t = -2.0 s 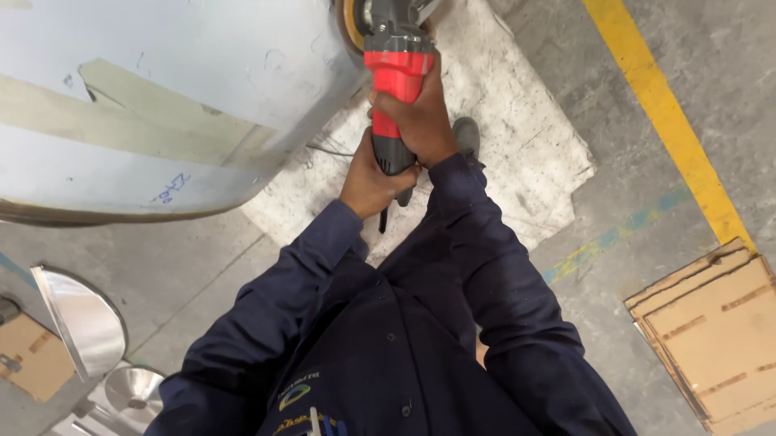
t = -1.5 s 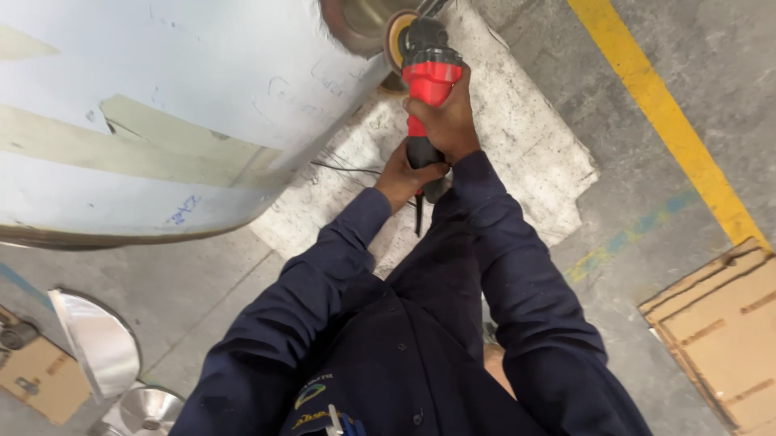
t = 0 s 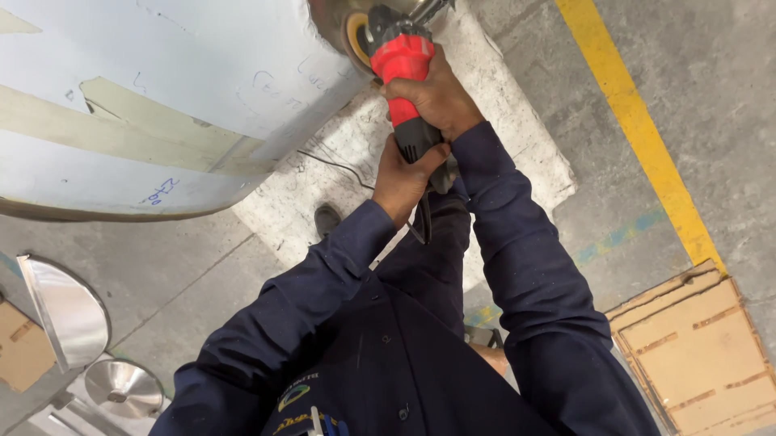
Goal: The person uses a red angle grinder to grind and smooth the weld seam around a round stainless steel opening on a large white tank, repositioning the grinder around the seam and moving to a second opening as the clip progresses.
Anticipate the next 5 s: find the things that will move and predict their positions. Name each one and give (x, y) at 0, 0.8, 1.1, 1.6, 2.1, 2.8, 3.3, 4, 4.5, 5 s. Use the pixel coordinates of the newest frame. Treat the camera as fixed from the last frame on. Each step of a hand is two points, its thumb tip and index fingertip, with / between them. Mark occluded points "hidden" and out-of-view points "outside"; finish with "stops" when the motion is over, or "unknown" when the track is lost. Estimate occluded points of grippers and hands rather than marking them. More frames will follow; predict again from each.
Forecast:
red angle grinder: (404, 68) (398, 81) (419, 81) (378, 78) (352, 89) (361, 101) (307, 93) (337, 111) (346, 115) (400, 97)
left hand: (445, 146)/(428, 139) (429, 165)/(400, 146) (422, 166)/(423, 143) (383, 173)/(370, 134) (345, 183)/(330, 136) (371, 193)/(367, 168) (337, 193)/(314, 174) (354, 205)/(355, 179) (366, 207)/(340, 175) (405, 177)/(393, 154)
right hand: (388, 90)/(406, 43) (381, 102)/(402, 52) (396, 101)/(444, 52) (354, 94)/(389, 55) (321, 102)/(364, 64) (339, 116)/(379, 77) (285, 108)/(296, 75) (318, 129)/(368, 85) (322, 136)/(348, 88) (376, 111)/(417, 75)

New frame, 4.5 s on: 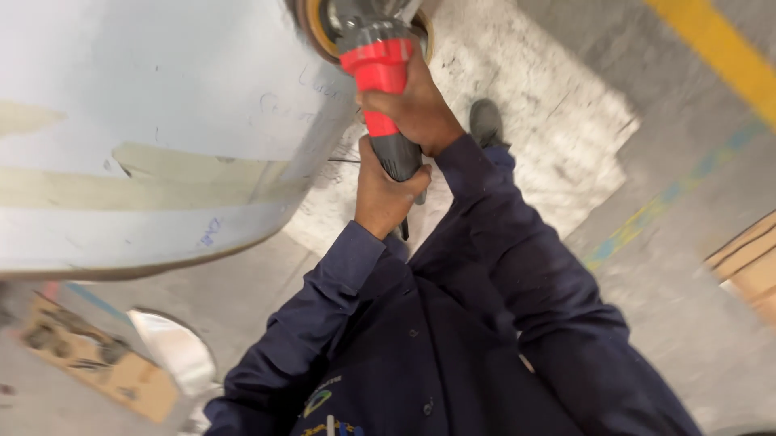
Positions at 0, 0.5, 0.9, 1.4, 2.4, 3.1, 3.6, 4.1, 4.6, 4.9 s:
red angle grinder: (381, 73) (424, 49) (438, 22) outside (415, 25) (412, 24) (398, 19) (395, 15) (403, 27) (385, 9)
left hand: (427, 163)/(390, 140) (453, 130)/(433, 114) (482, 107)/(458, 79) (530, 62)/(491, 40) (461, 79)/(427, 55) (454, 73)/(425, 55) (446, 64)/(408, 46) (441, 63)/(407, 47) (448, 70)/(414, 60) (432, 57)/(391, 35)
right hand: (363, 101)/(375, 45) (404, 71)/(436, 20) (423, 40)/outside (456, 5)/outside (398, 32)/outside (394, 38)/outside (387, 34)/outside (378, 31)/outside (387, 42)/outside (369, 25)/outside

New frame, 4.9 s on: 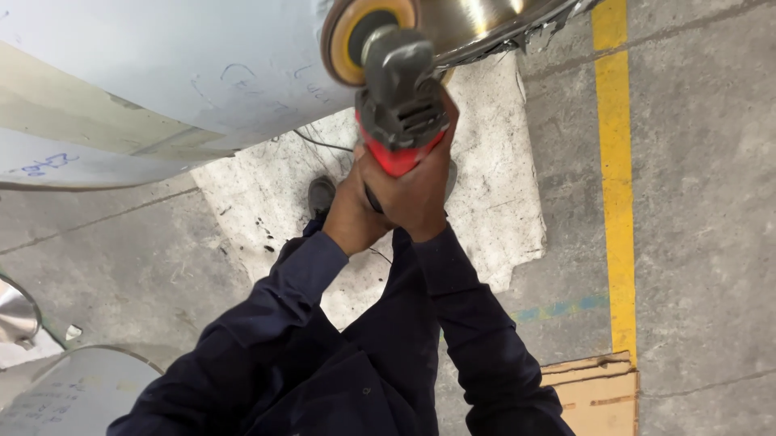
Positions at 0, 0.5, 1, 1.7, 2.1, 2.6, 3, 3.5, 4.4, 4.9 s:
red angle grinder: (403, 128) (399, 141) (441, 275) (534, 177) (579, 52) outside outside outside outside outside
left hand: (416, 214)/(390, 145) (414, 233)/(389, 163) (426, 362)/(413, 294) (462, 309)/(491, 221) (571, 214)/(565, 207) (591, 142)/(592, 117) (602, 93)/(599, 67) (647, 72)/(646, 47) (648, 109)/(659, 78) (647, 111)/(663, 62)
right hand: (363, 153)/(427, 91) (358, 166)/(416, 104) (410, 293)/(453, 256) (472, 195)/(590, 145) (550, 68)/outside outside outside outside outside outside

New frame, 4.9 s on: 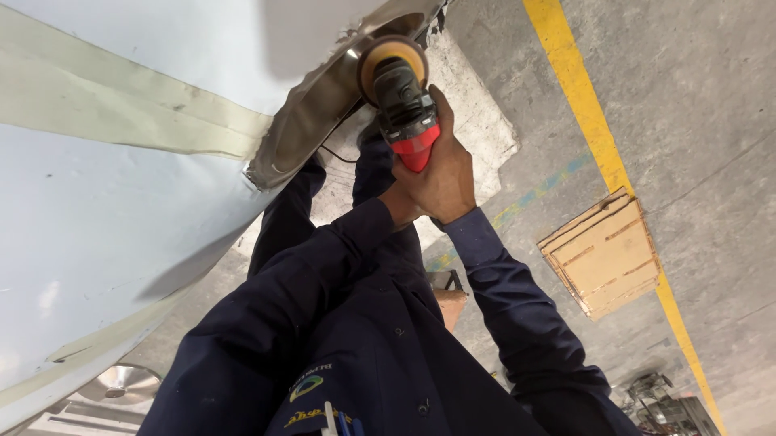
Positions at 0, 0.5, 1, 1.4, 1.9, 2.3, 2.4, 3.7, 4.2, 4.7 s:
red angle grinder: (411, 132) (384, 155) (379, 137) (358, 164) (352, 167) (374, 135) (373, 134) (346, 167) (381, 122) (380, 169)
left hand: (454, 209)/(458, 161) (424, 230)/(428, 205) (422, 229)/(426, 210) (409, 236)/(402, 219) (405, 228)/(399, 216) (415, 210)/(416, 187) (417, 211)/(418, 186) (401, 221)/(397, 210) (426, 202)/(428, 182) (413, 238)/(404, 216)
right hand: (397, 157)/(440, 87) (366, 186)/(400, 113) (364, 169)/(402, 98) (345, 195)/(357, 128) (346, 193)/(346, 148) (358, 171)/(376, 108) (360, 168)/(378, 104) (338, 194)/(336, 130) (367, 154)/(386, 89) (371, 206)/(372, 144)

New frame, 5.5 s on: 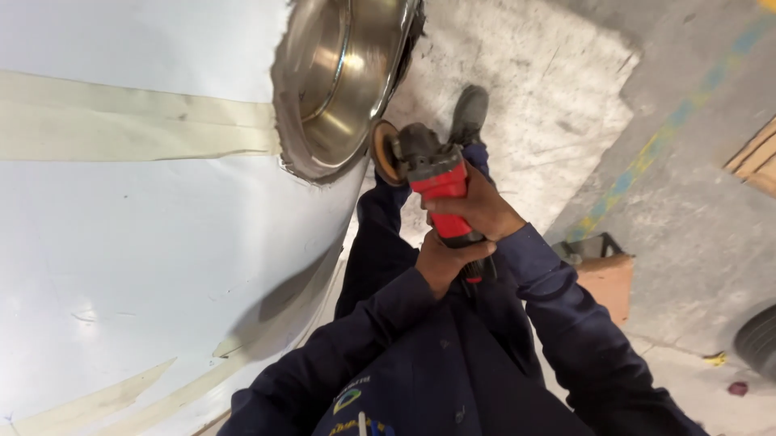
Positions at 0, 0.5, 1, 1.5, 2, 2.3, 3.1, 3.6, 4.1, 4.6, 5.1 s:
red angle grinder: (441, 185) (421, 186) (417, 153) (414, 119) (411, 140) (412, 147) (397, 151) (402, 66) (413, 70) (415, 108) (413, 127)
left hand: (490, 251)/(483, 229) (477, 245)/(470, 224) (456, 217)/(450, 179) (447, 156)/(446, 133) (444, 176)/(438, 154) (451, 196)/(442, 167) (446, 208)/(437, 194) (452, 115)/(449, 90) (443, 95)/(452, 84) (472, 152)/(452, 139) (452, 207)/(436, 178)
right hand: (428, 202)/(426, 171) (410, 211)/(409, 175) (410, 170)/(429, 115) (413, 133)/(434, 67) (410, 153)/(423, 95) (407, 162)/(420, 106) (390, 174)/(401, 114) (397, 79)/(414, 10) (406, 82)/(419, 13) (409, 128)/(403, 75) (402, 155)/(407, 124)

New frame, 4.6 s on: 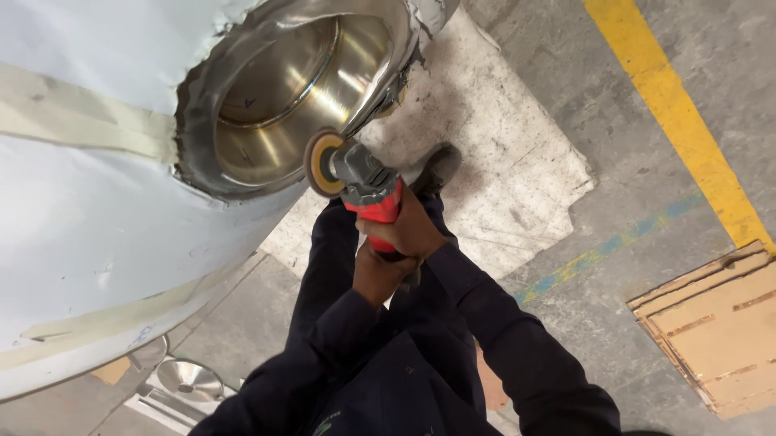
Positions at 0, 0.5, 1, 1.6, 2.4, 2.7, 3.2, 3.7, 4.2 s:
red angle grinder: (376, 200) (364, 225) (320, 224) (373, 118) (373, 96) (338, 152) (287, 248) (291, 215) (296, 131)
left hand: (420, 259)/(406, 236) (380, 313)/(376, 272) (374, 312)/(375, 287) (423, 200)/(431, 173) (428, 185)/(435, 158) (391, 241)/(391, 219) (327, 309)/(320, 276) (310, 279)/(304, 232) (327, 198)/(325, 159)
right hand: (361, 223)/(371, 170) (341, 256)/(358, 222) (296, 256)/(310, 201) (358, 152)/(394, 82) (360, 132)/(393, 56) (320, 181)/(340, 122) (254, 288)/(272, 231) (253, 236)/(292, 199) (260, 164)/(314, 110)

